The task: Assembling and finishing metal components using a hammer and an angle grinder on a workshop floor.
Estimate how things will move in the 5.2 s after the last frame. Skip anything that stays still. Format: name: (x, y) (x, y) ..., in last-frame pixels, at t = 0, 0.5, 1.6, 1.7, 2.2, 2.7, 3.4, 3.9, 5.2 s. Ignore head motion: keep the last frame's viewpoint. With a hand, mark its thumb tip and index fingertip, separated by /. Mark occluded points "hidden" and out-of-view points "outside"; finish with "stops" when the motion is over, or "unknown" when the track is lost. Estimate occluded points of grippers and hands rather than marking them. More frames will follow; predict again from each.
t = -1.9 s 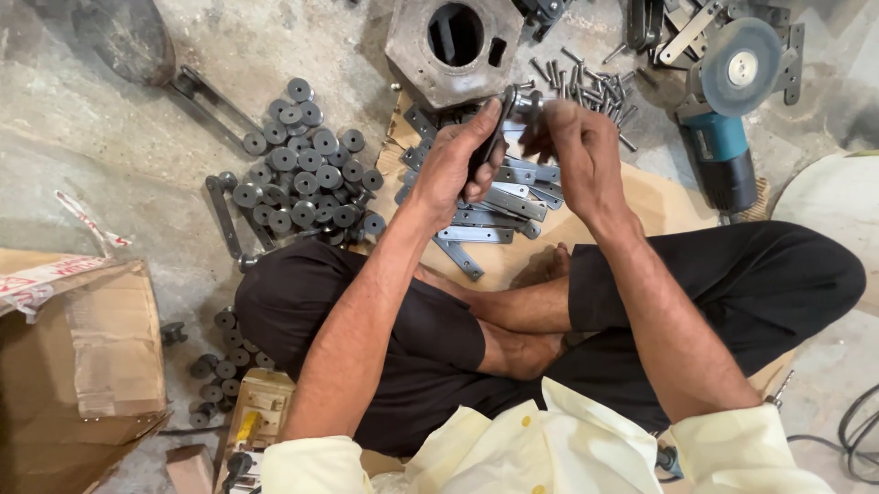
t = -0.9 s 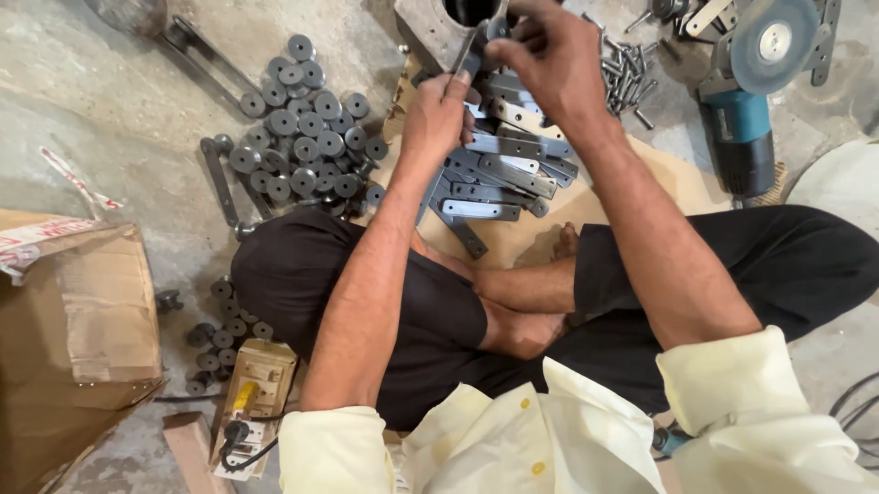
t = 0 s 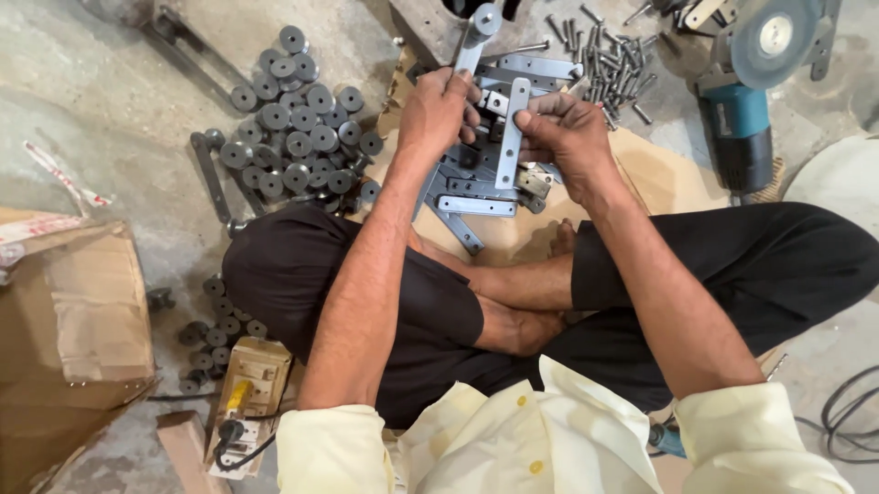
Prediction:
wooden-handled hammer: (621, 173) (621, 173) (621, 173) (621, 173) (621, 173) (602, 134) outside outside (647, 141)
teal angle grinder: (738, 100) (738, 100) (738, 100) (738, 100) (738, 100) (738, 100) (738, 100) (738, 100) (772, 101)
flat metal strip with holes: (512, 133) (505, 107) (490, 71) (479, 74) (472, 46) (473, 48) (473, 44) (476, 46) (490, 35)
left hand: (464, 70)/(474, 98) (466, 69)/(474, 97) (466, 72)/(469, 95) (460, 74)/(468, 90) (466, 64)/(446, 72) (474, 57)/(464, 84) (476, 56)/(462, 84) (475, 58)/(461, 88) (471, 60)/(476, 86)
right hand: (520, 115)/(526, 117) (514, 87)/(511, 83) (491, 39)/(496, 56) (485, 37)/(487, 58) (484, 34)/(476, 57) (580, 154)/(611, 122) (604, 42)/(611, 22) (562, 55)/(593, 53) (748, 148)/(775, 110)

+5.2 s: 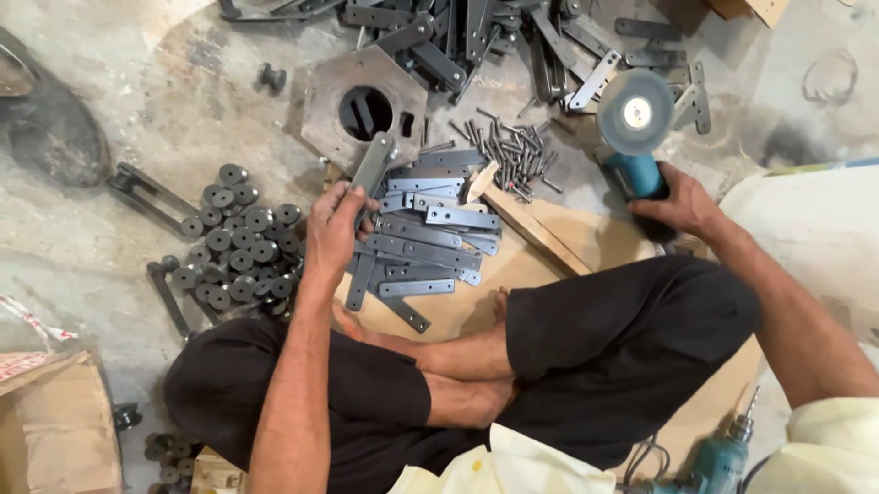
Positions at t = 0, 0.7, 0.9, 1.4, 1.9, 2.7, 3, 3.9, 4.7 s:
teal angle grinder: (637, 167) (618, 164) (635, 169) (613, 123) (553, 139) (490, 152) stops
flat metal strip with holes: (369, 167) (376, 175) (378, 173) (377, 175) (383, 172) stops
right hand: (631, 208)/(646, 172) (645, 149)/(594, 174) (658, 154)/(610, 160) (632, 122)/(590, 126) (549, 164)/(558, 135) (494, 191)/(523, 143) stops

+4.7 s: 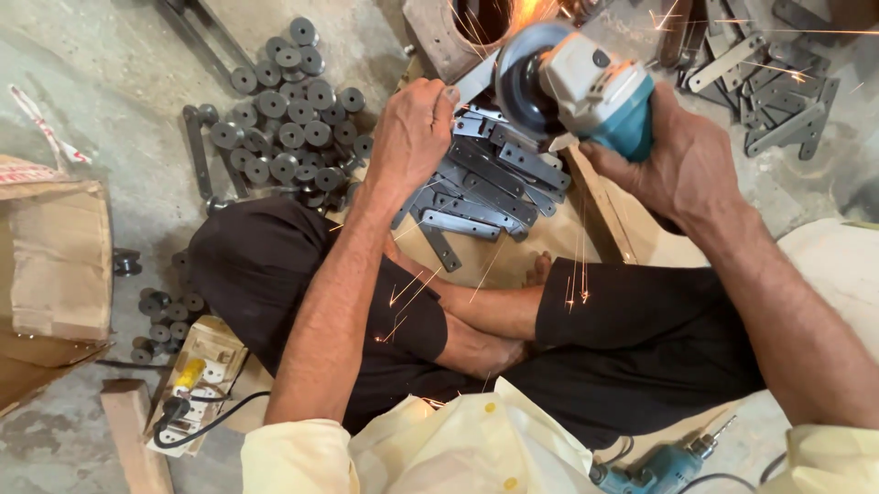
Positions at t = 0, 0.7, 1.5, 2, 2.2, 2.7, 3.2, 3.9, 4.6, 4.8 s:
wooden-handled hammer: (599, 203) (599, 203) (599, 203) (599, 203) (599, 203) (599, 203) (599, 203) (584, 192) (716, 110) (575, 97)
teal angle grinder: (607, 104) (612, 111) (607, 125) (661, 96) (761, 118) (751, 205) (765, 205) (738, 194) stops
flat metal strip with holes: (474, 81) (473, 83) (471, 90) (484, 77) (486, 78) (483, 66) (479, 62) (466, 78) stops
left hand: (451, 90)/(438, 107) (451, 92)/(438, 107) (453, 93)/(440, 107) (453, 92)/(441, 109) (455, 94)/(442, 109) (470, 94)/(453, 111) (466, 86)/(453, 111) (456, 92)/(443, 114) stops
right hand: (589, 151)/(644, 103) (602, 155)/(650, 110) (586, 164)/(633, 112) (628, 141)/(675, 90) (716, 143)/(744, 109) (764, 204)/(694, 204) (697, 246)/(723, 235) (572, 234)/(607, 211) (662, 145)/(666, 124) (589, 138)/(613, 119)

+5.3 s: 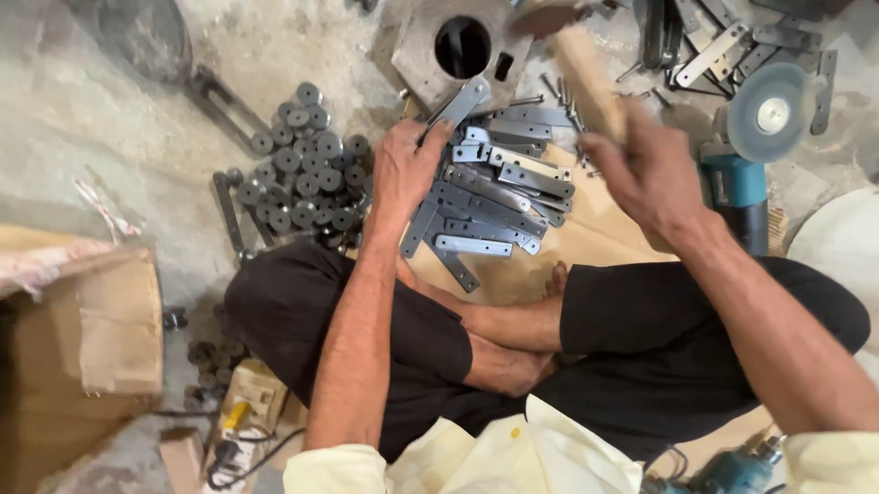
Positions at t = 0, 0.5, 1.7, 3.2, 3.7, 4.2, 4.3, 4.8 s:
wooden-handled hammer: (591, 88) (666, 132) (561, 129) (585, 102) (572, 130) (594, 169) (591, 169) hidden
flat metal strip with holes: (459, 107) (460, 108) (454, 112) (456, 107) (459, 108) (464, 93) (475, 91) (518, 111)
left hand: (447, 123)/(436, 137) (448, 123)/(431, 143) (445, 121)/(429, 145) (448, 122)/(434, 136) (448, 118)/(435, 144) (447, 110)/(457, 139) (453, 112)/(463, 143) (473, 109)/(484, 153)
right hand: (588, 150)/(604, 146) (610, 148)/(627, 143) (590, 154)/(614, 161) (574, 156)/(586, 149) (569, 156)/(591, 138) (610, 197)/(624, 168) (605, 205)/(617, 175) (550, 100)/(566, 55)

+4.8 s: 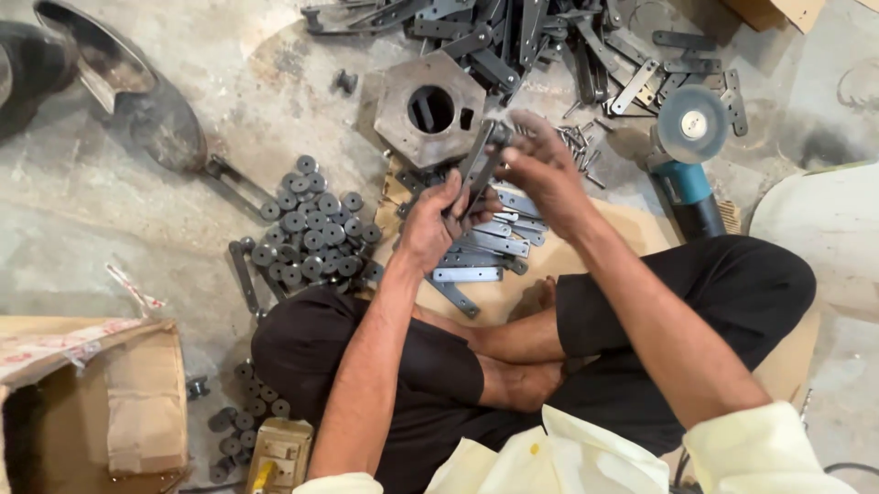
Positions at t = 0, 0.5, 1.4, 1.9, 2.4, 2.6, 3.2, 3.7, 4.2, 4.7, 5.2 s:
flat metal strip with holes: hidden hidden hidden (464, 179) (428, 172) (428, 181) (428, 175) (429, 169) stops
steel rivet pin: hidden hidden hidden hidden hidden hidden (434, 142) (435, 144) (435, 147) (444, 142) (452, 137)
left hand: (448, 171)/(462, 205) (462, 177)/(466, 196) (453, 189)/(444, 193) (457, 204)/(461, 211) (426, 186)/(443, 196) (417, 178)/(446, 196) (430, 184)/(445, 190) (431, 181)/(447, 190) (425, 184)/(441, 195) (423, 180)/(440, 191) (420, 180)/(426, 191)
right hand: (510, 156)/(516, 120) (516, 108)/(486, 128) (526, 221)/(521, 201) (524, 141)/(522, 134) (502, 134)/(503, 126) (499, 128)/(497, 119) (438, 135)/(439, 124) (434, 141)/(433, 135) (442, 147)/(438, 139) (450, 153)/(444, 148) (466, 138)/(466, 131)

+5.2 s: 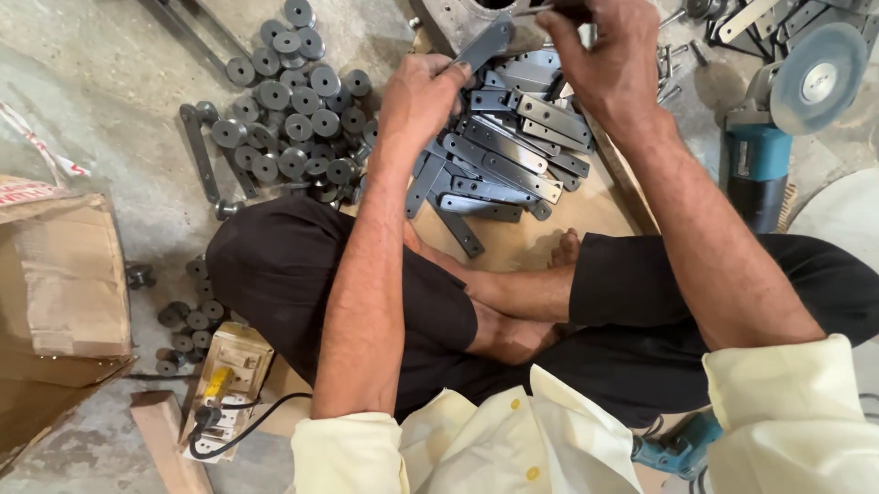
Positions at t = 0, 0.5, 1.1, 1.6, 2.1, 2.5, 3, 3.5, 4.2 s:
wooden-handled hammer: (613, 167) (613, 167) (613, 167) (613, 167) (616, 125) (640, 66) (599, 53) (603, 55) (607, 39)
flat metal strip with holes: (479, 48) (478, 44) (480, 36) (499, 45) hidden hidden hidden (496, 33) (480, 28)
steel rivet pin: (532, 10) (516, 21) (516, 17) (516, 13) (519, 9) (516, 14) hidden hidden outside
left hand: (462, 64)/(465, 82) (465, 54)/(463, 78) (469, 44)/outside (500, 27)/outside (510, 21)/(508, 4) (509, 25)/(506, 10) (506, 27)/(504, 12) (485, 35)/(450, 28) (464, 45)/(458, 83)
right hand: (550, 17)/(555, 5) (534, 16)/(532, 7) (521, 27)/(524, 24) unknown

